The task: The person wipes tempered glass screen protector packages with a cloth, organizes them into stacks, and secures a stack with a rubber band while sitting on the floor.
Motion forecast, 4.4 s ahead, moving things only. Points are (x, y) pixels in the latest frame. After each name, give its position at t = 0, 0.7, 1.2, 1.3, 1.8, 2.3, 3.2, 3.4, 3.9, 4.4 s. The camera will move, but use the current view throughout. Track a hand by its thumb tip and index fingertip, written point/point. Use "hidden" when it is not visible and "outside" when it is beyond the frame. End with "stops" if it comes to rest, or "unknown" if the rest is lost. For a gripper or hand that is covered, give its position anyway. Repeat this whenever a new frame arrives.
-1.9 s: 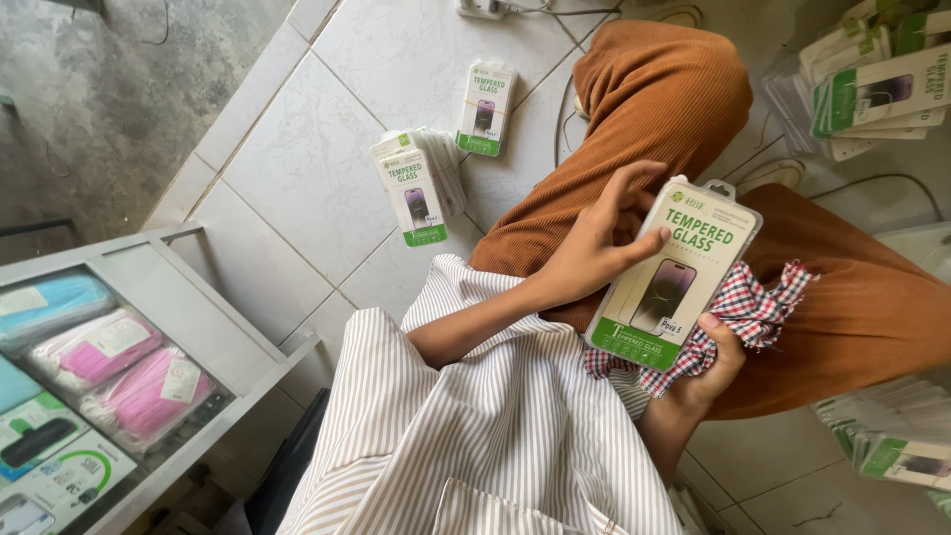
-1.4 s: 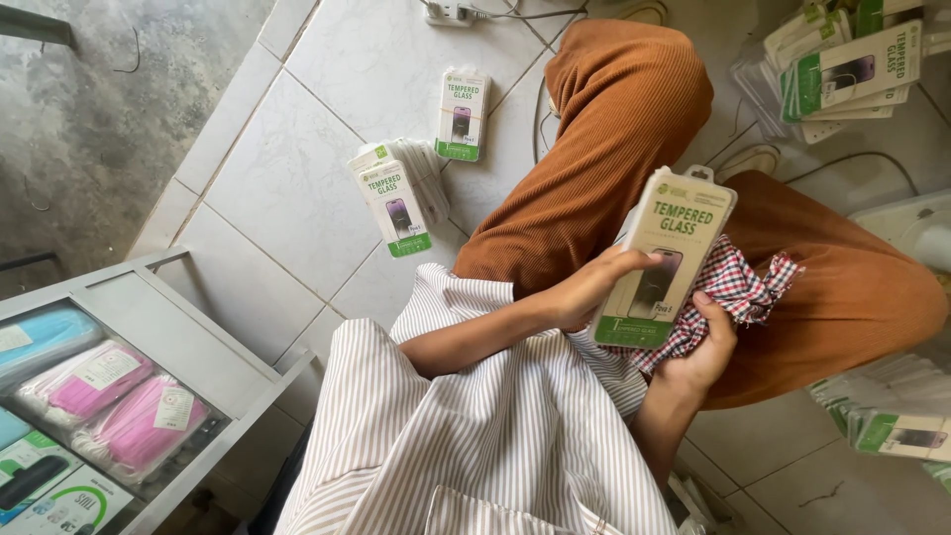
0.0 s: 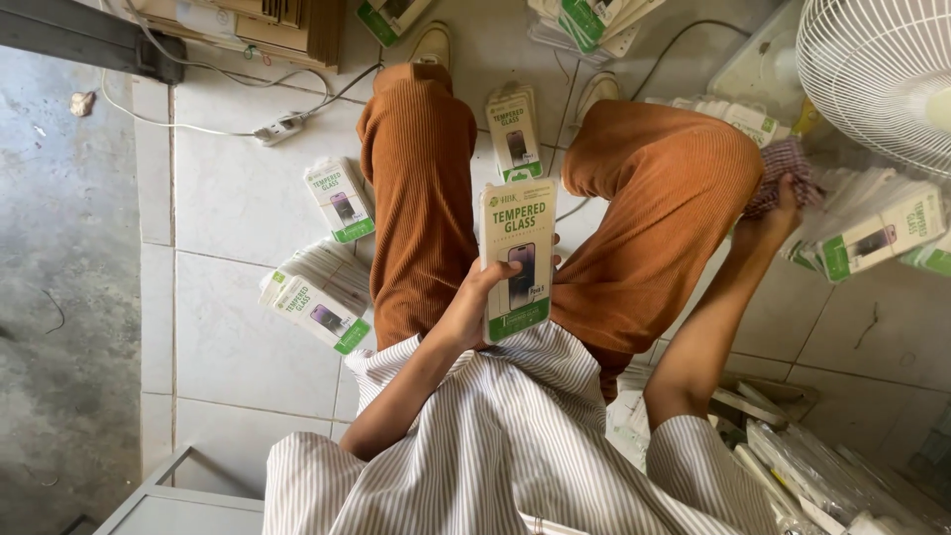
red checkered cloth: (783, 172) (769, 169) (710, 103) (710, 103) (788, 170) (791, 212) hidden hidden hidden hidden
thin stack of tempered glass packages: (519, 259) (507, 257) (509, 251) (506, 249) (499, 254) (497, 254) (373, 219) (251, 269) (322, 286) (333, 277)
left hand: (513, 275)/(537, 237) (502, 273)/(526, 232) (513, 255)/(512, 223) (511, 255)/(510, 224) (494, 272)/(516, 234) (494, 269)/(512, 233) (357, 250)/(357, 214) (246, 278)/(205, 262) (321, 292)/(299, 303) (334, 294)/(321, 296)
right hand: (789, 176)/(788, 168) (795, 164)/(848, 196) (750, 165)/(773, 163) (759, 162)/(778, 156) (803, 200)/(793, 177) (826, 225)/(823, 219) (427, 254)/(429, 200) (278, 302)/(274, 243) (346, 289)/(342, 259) (344, 275)/(336, 249)

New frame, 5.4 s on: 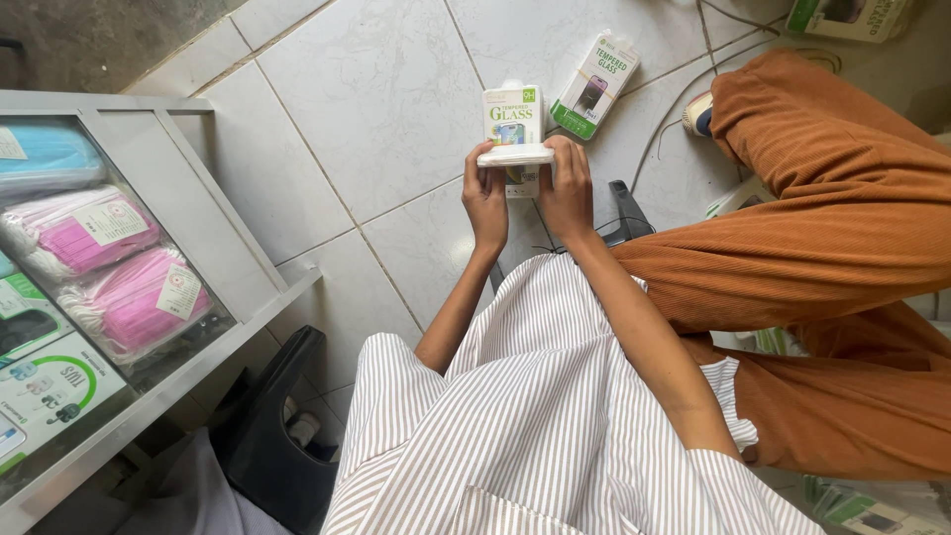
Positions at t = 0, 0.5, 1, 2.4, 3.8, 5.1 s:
thin stack of tempered glass packages: (516, 156) (519, 157) (517, 158) (810, 246) (910, 375) (832, 456)
rubber-banded stack of tempered glass packages: (594, 86) (594, 86) (594, 86) (575, 102) (686, 204) (829, 304)
left hand: (501, 161)/(492, 144) (493, 162)/(483, 143) (487, 157)/(478, 147) (567, 119)/(545, 102) (679, 228)/(680, 174) (840, 367)/(843, 344)
right hand: (542, 160)/(542, 147) (542, 161)/(545, 146) (536, 167)/(541, 158) (831, 299)/(852, 303) (925, 454)/outside (832, 522)/(854, 523)

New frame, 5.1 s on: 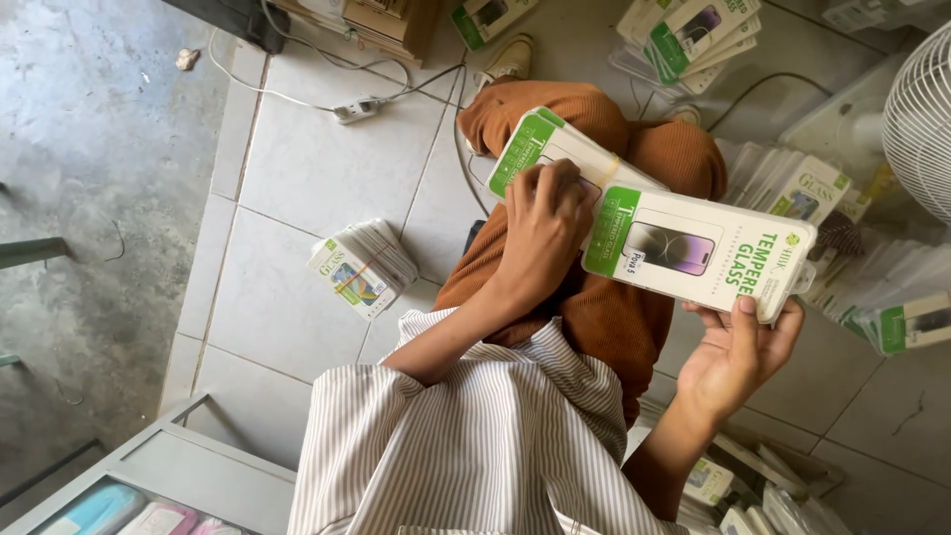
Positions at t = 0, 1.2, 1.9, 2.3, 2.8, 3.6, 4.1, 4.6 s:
thin stack of tempered glass packages: (698, 253) (684, 228) (672, 223) (658, 218) (625, 201) (608, 241) hidden hidden
rubber-banded stack of tempered glass packages: (576, 160) (584, 158) (575, 162) (577, 159) (615, 183) (612, 217) (624, 235) (612, 224)
left hand: (590, 203)/(580, 186) (577, 235)/(568, 228) (569, 246)/(572, 237) (579, 235)/(579, 226) (588, 236)/(592, 224) (551, 243)/(531, 165) (546, 258)/(542, 230) (561, 224)/(541, 195)
right hand: (743, 304)/(770, 287) (721, 274)/(747, 267) (700, 272)/(736, 270) (676, 255)/(747, 258) (641, 246)/(713, 230) (644, 250)/(681, 241) (602, 267)/(633, 257) (608, 236)/(612, 239)

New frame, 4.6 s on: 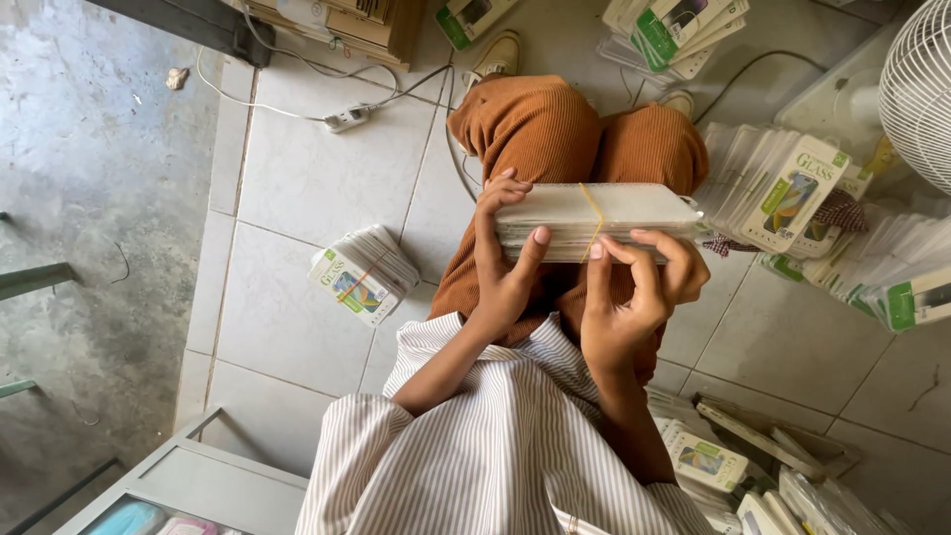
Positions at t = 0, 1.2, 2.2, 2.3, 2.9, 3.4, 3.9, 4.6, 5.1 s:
rubber-banded stack of tempered glass packages: (597, 221) (600, 233) (608, 224) (606, 225) (625, 218) (637, 215) (618, 241) (613, 241) (619, 230)
left hand: (546, 225)/(524, 197) (497, 228)/(511, 154) (495, 210)/(548, 156) (506, 213)/(549, 146) (517, 191)/(551, 148) (584, 248)/(560, 188) (589, 273)/(544, 238) (583, 252)/(542, 225) (581, 232)/(547, 219)
right hand: (594, 234)/(598, 237) (677, 279)/(754, 193) (684, 221)/(676, 207) (683, 217)/(676, 203) (630, 251)/(676, 238) (620, 256)/(662, 245) (610, 243)/(615, 240) (635, 261)/(644, 256) (709, 298)/(714, 288)

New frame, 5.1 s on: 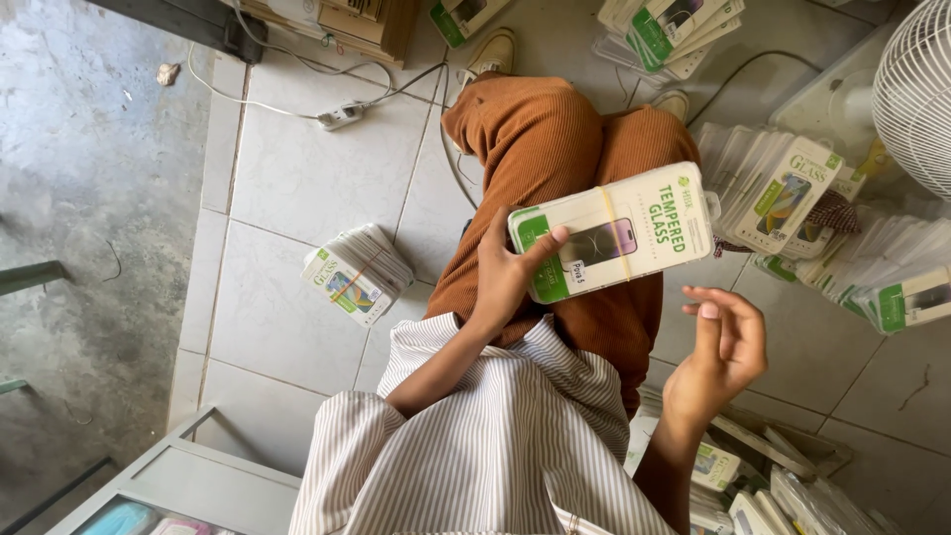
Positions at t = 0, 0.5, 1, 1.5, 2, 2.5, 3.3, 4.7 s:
thin stack of tempered glass packages: (614, 238) (604, 249) (614, 277) (620, 300) hidden hidden hidden hidden
rubber-banded stack of tempered glass packages: (612, 232) (609, 258) (617, 284) (630, 308) (612, 250) (592, 123) (554, 94) (550, 110)
left hand: (574, 234)/(542, 221) (537, 250)/(551, 261) (557, 260)/(565, 284) (573, 322)/(587, 244) (563, 290)/(608, 205) (561, 142)/(582, 97) (534, 97)/(531, 93) (527, 108)/(523, 108)
right hand: (702, 299)/(707, 289) (737, 283)/(763, 232) (679, 319)/(726, 237) (623, 358)/(709, 274) (571, 275)/(627, 210) (554, 139)/(622, 90) (527, 109)/(578, 74) (548, 70)/(554, 56)

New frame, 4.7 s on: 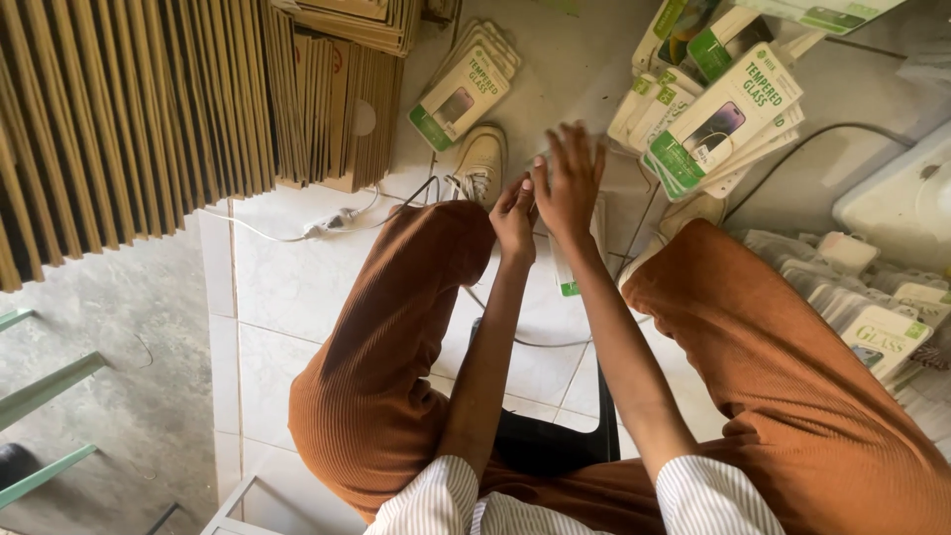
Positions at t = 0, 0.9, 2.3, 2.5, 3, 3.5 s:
rubber-banded stack of tempered glass packages: (553, 186) (561, 163) (557, 176) stops
left hand: (528, 178)/(524, 171) (533, 156)/(532, 146) (519, 161)/(523, 160) (521, 165)/(525, 165) stops
right hand: (545, 152)/(551, 134) (557, 160)/(558, 163) (587, 162)/(573, 163) (588, 165)/(574, 164) stops

